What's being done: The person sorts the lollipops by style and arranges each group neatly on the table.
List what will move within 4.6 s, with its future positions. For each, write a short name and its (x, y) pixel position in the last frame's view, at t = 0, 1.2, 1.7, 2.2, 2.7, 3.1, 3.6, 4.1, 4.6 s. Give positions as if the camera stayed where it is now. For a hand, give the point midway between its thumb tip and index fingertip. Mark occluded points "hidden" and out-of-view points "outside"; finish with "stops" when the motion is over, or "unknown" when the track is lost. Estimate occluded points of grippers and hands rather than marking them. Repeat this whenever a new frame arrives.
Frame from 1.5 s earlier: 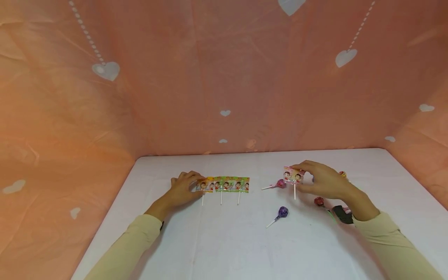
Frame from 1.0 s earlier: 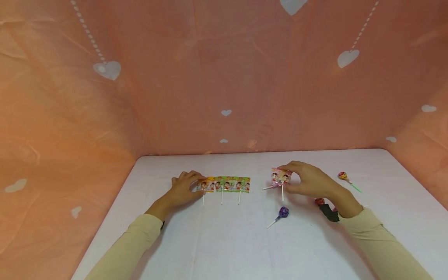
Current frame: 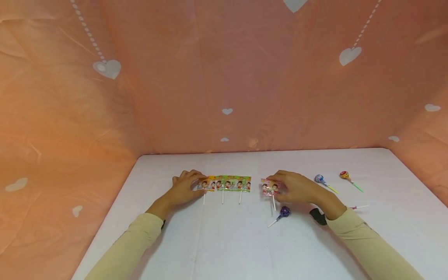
flat lollipop in pink cartoon wrapper: (271, 188) (275, 187) (270, 185) (269, 183) (266, 183) (264, 184) (260, 186) stops
right hand: (269, 188) (273, 187) (270, 184) (268, 181) (264, 183) (263, 183) (259, 185) stops

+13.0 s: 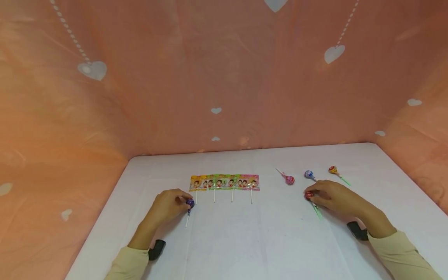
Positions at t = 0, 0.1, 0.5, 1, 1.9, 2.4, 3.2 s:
red round lollipop with green stick: (309, 197) (309, 196) (309, 197) (310, 196) (310, 197) (309, 195) (283, 192)
right hand: (305, 197) (306, 197) (306, 197) (306, 198) (306, 199) (304, 197) (281, 193)

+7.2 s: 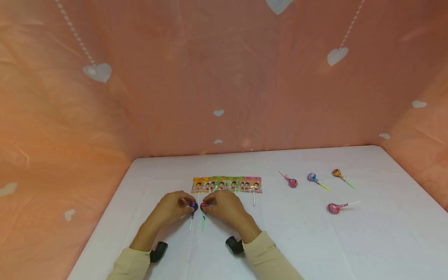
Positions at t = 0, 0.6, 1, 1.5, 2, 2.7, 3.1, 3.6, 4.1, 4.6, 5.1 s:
pink round lollipop with white stick: (335, 208) (335, 208) (335, 208) (335, 208) (335, 208) (335, 210) (331, 209) (327, 202) (328, 204) (325, 204) (322, 203)
right hand: (200, 206) (203, 205) (227, 195) (282, 183) (329, 196) (333, 208) (329, 210) (326, 203) (327, 204) (323, 205) (319, 204)

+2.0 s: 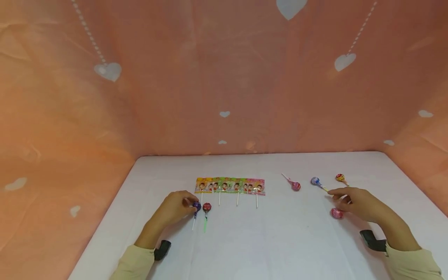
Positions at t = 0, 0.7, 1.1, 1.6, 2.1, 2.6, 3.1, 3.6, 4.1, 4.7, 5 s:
pink round lollipop with white stick: (337, 213) (337, 215) (333, 213) (330, 207) (330, 208) (327, 208) (324, 208) (318, 206) (316, 205) (304, 198) (299, 197)
right hand: (331, 200) (335, 212) (331, 214) (328, 207) (329, 208) (325, 209) (321, 208) (313, 206) (311, 205) (300, 197) (295, 196)

